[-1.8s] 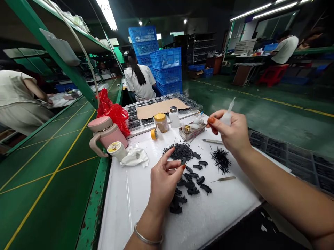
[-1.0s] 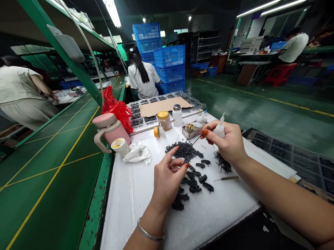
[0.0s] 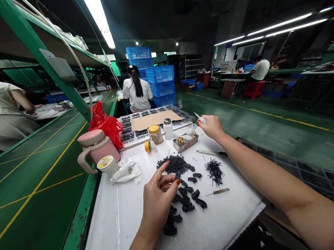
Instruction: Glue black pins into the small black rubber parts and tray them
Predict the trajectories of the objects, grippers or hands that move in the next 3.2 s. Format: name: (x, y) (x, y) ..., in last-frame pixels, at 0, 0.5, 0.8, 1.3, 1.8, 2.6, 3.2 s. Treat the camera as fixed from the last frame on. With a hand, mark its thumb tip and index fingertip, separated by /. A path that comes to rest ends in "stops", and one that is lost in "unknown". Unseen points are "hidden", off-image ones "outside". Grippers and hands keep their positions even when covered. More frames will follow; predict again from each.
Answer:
small translucent glue bottle: (202, 120) (200, 124) (197, 143) (194, 173) (195, 173) (193, 171) (193, 171)
left hand: (179, 180)/(167, 163) (178, 182)/(168, 163) (177, 182)/(170, 166) (176, 184)/(176, 172) (178, 184)/(180, 174) (178, 181)/(166, 164) (177, 180)/(167, 163)
right hand: (199, 122)/(199, 123) (198, 125)/(198, 125) (187, 147)/(187, 147) (179, 181)/(184, 182) (180, 181)/(187, 184) (179, 180)/(182, 181) (179, 180)/(182, 181)

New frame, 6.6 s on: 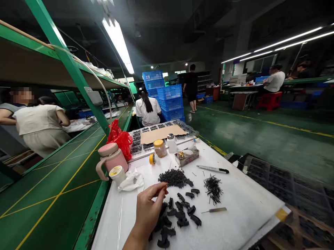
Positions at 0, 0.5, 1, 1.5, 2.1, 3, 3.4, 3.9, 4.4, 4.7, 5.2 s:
small translucent glue bottle: hidden hidden (237, 171) (213, 158) (180, 172) (183, 173) (184, 174) stops
small black rubber part: hidden (149, 232) (149, 230) (153, 220) (163, 190) stops
left hand: (164, 189)/(168, 186) (141, 180)/(142, 176) (152, 245)/(151, 226) (152, 224)/(146, 226) (166, 192)/(167, 189) stops

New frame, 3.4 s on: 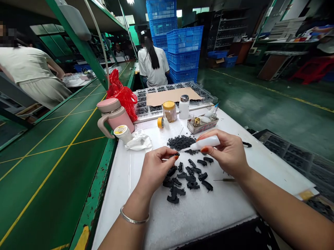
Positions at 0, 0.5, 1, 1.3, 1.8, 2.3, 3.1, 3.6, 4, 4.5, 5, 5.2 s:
small translucent glue bottle: (207, 142) (206, 144) (206, 145) (206, 145) (206, 145) (206, 136) (199, 151) (200, 150) (200, 150) (202, 152) (203, 154) (204, 154)
small black rubber part: (177, 154) (177, 155) (177, 155) (177, 155) (177, 155) (180, 156) (184, 153) (186, 153) (185, 153) (187, 156) (189, 164) (190, 165)
left hand: (178, 157)/(178, 154) (179, 157)/(179, 155) (179, 157)/(179, 155) (179, 157)/(179, 155) (179, 158)/(179, 156) (179, 156)/(178, 153) (185, 158)/(180, 154) (185, 157)/(180, 152) (184, 156)/(179, 151) (186, 159)/(181, 152) (188, 166)/(186, 157) (189, 167)/(187, 160)
right hand: (199, 148)/(200, 143) (198, 149)/(198, 145) (198, 149)/(199, 144) (198, 149)/(198, 144) (199, 149)/(200, 145) (199, 145)/(205, 134) (184, 155)/(184, 154) (185, 154)/(191, 157) (185, 156)/(188, 154) (186, 161)/(191, 158) (189, 170)/(192, 164) (190, 170)/(193, 165)

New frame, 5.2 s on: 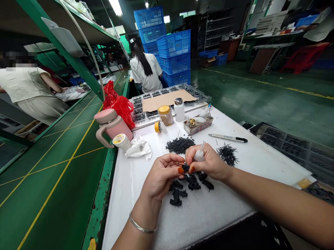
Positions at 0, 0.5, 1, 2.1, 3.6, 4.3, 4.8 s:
small translucent glue bottle: (199, 155) (199, 155) (199, 155) (206, 142) (202, 159) (202, 157) (201, 153)
small black rubber part: (185, 167) (184, 165) (183, 158) (176, 155) (178, 158) (181, 160) (181, 158)
left hand: (186, 169)/(184, 162) (186, 166)/(183, 160) (182, 161)/(180, 156) (176, 155)/(181, 154) (180, 157)/(178, 156) stops
right hand: (187, 172)/(190, 166) (187, 168)/(188, 166) (184, 162)/(188, 164) (194, 143)/(198, 148) (190, 163)/(193, 165) (189, 163)/(194, 165) (190, 155)/(193, 158)

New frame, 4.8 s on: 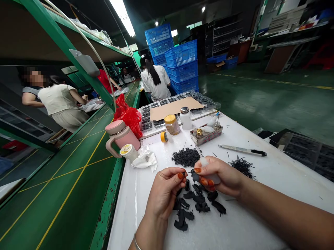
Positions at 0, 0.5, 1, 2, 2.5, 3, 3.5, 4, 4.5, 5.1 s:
small translucent glue bottle: (208, 171) (208, 172) (208, 172) (205, 168) (205, 167) (204, 167) (205, 176) (203, 180) (203, 180) (206, 170)
small black rubber part: (185, 174) (186, 175) (188, 175) (189, 175) (189, 176) (192, 180) (192, 193) (192, 195) (191, 194) (188, 174)
left hand: (186, 174)/(184, 171) (187, 175)/(184, 172) (188, 175)/(185, 172) (188, 175)/(184, 172) (188, 175)/(185, 173) (191, 181)/(188, 179) (193, 196)/(186, 192) (193, 200)/(185, 196) (191, 198)/(184, 194) (191, 180)/(186, 168)
right hand: (196, 173)/(199, 176) (195, 175)/(199, 178) (193, 175)/(199, 178) (192, 176)/(200, 181) (191, 176)/(199, 183) (194, 179)/(201, 182) (197, 197)/(205, 197) (196, 200)/(203, 201) (193, 199)/(202, 198) (189, 179)/(195, 183)

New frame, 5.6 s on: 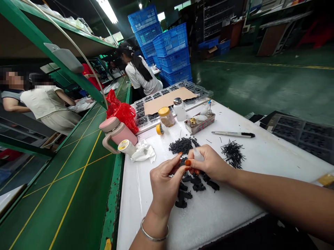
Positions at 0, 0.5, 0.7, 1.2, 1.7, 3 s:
left hand: (187, 166)/(183, 154) (188, 165)/(185, 155) (187, 165)/(182, 153) (184, 162)/(180, 152) stops

